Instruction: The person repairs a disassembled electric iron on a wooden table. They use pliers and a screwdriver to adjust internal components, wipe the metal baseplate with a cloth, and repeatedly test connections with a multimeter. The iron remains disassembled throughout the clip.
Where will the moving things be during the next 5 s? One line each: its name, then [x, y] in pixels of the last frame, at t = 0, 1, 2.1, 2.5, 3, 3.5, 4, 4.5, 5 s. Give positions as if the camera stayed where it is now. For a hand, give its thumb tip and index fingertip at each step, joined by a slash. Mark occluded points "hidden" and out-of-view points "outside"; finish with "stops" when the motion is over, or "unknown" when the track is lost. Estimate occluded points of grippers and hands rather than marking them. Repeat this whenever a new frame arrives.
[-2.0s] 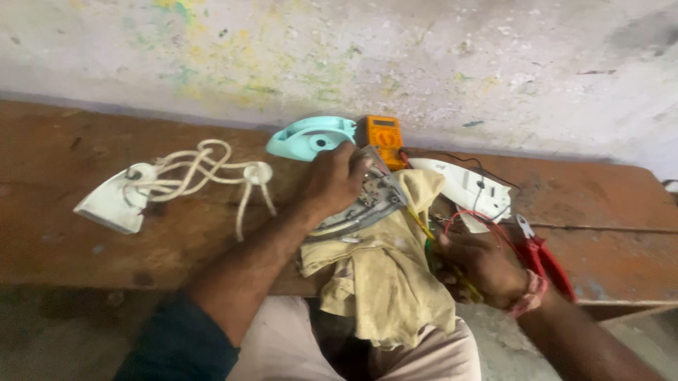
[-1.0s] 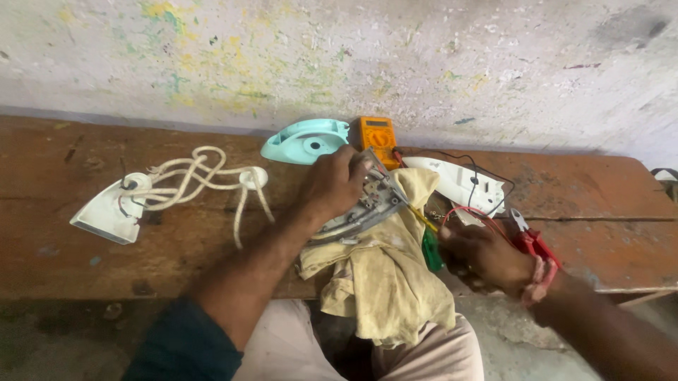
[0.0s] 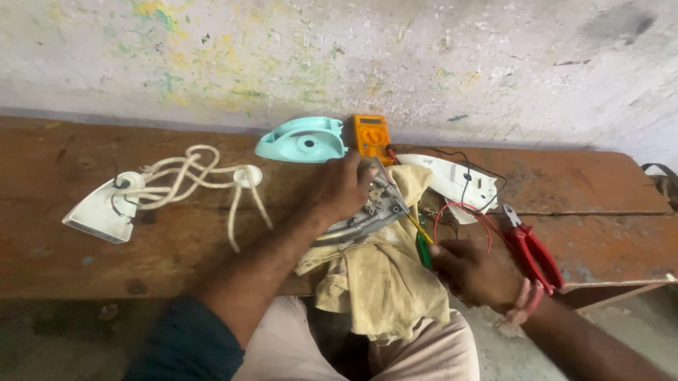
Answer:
yellow-handled screwdriver: [429, 241] [428, 258] [428, 242] [430, 230] [432, 236] [428, 235] [430, 210] [425, 230] [427, 235]
left hand: [372, 167]/[358, 166] [379, 175]/[364, 177] [383, 220]/[363, 181] [383, 232]/[358, 180] [385, 227]/[356, 179] [387, 228]/[356, 179] [386, 227]/[355, 182] [385, 226]/[353, 179] [387, 226]/[354, 176]
right hand: [435, 249]/[441, 276] [433, 262]/[433, 282] [437, 255]/[445, 255] [441, 243]/[455, 249] [439, 249]/[447, 239] [431, 246]/[445, 244] [446, 231]/[457, 237] [431, 246]/[440, 235] [439, 250]/[434, 228]

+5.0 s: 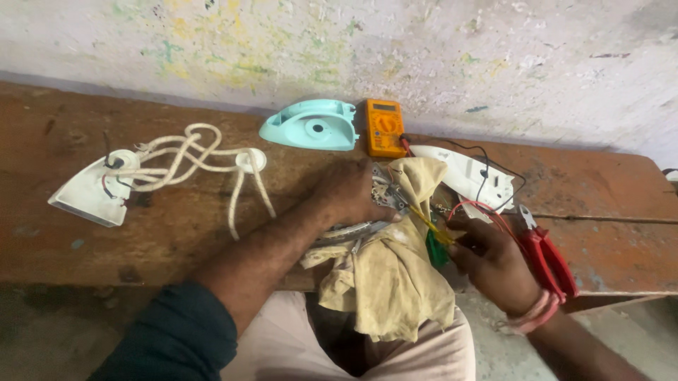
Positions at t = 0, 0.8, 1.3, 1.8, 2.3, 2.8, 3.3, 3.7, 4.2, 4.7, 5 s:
yellow-handled screwdriver: [438, 232] [438, 221] [434, 228] [435, 203] [432, 225] [430, 194] [428, 217] [432, 207] [438, 201] [433, 211] [428, 214]
right hand: [450, 249]/[445, 226] [449, 237]/[441, 219] [445, 223]/[442, 251] [466, 237]/[459, 222] [440, 223]/[447, 249] [448, 215]/[450, 216] [435, 219]/[448, 246] [451, 231]/[447, 231] [447, 218]/[455, 222] [444, 211]/[445, 230] [436, 223]/[440, 224]

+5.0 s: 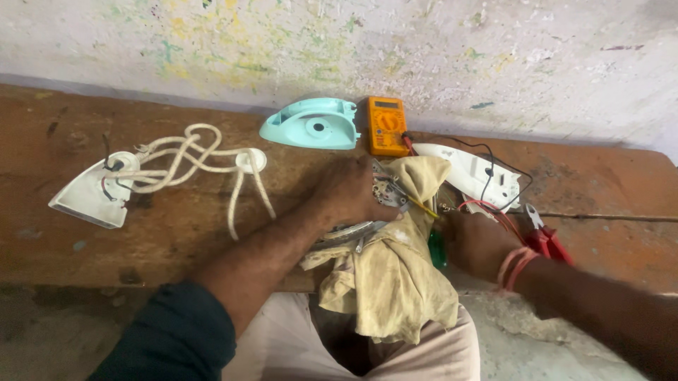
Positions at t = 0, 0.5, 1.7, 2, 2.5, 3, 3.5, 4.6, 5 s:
yellow-handled screwdriver: [433, 215] [441, 221] [431, 224] [436, 217] [424, 188] [440, 211] [432, 192] [436, 207] [427, 185]
right hand: [441, 225]/[446, 226] [444, 235]/[447, 228] [444, 245]/[439, 225] [447, 240]/[447, 230] [447, 198]/[436, 192] [451, 229]/[444, 216] [456, 216]/[453, 207] [458, 227]/[449, 215] [445, 189]/[436, 187]

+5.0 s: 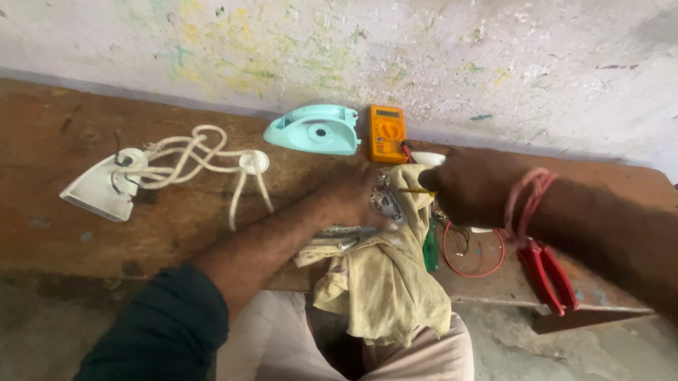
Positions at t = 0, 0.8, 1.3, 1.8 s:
yellow-handled screwdriver: [426, 192] [431, 229] stops
right hand: [444, 196]/[435, 194] [439, 224]/[442, 252] [437, 240]/[447, 243] [441, 239]/[445, 234]

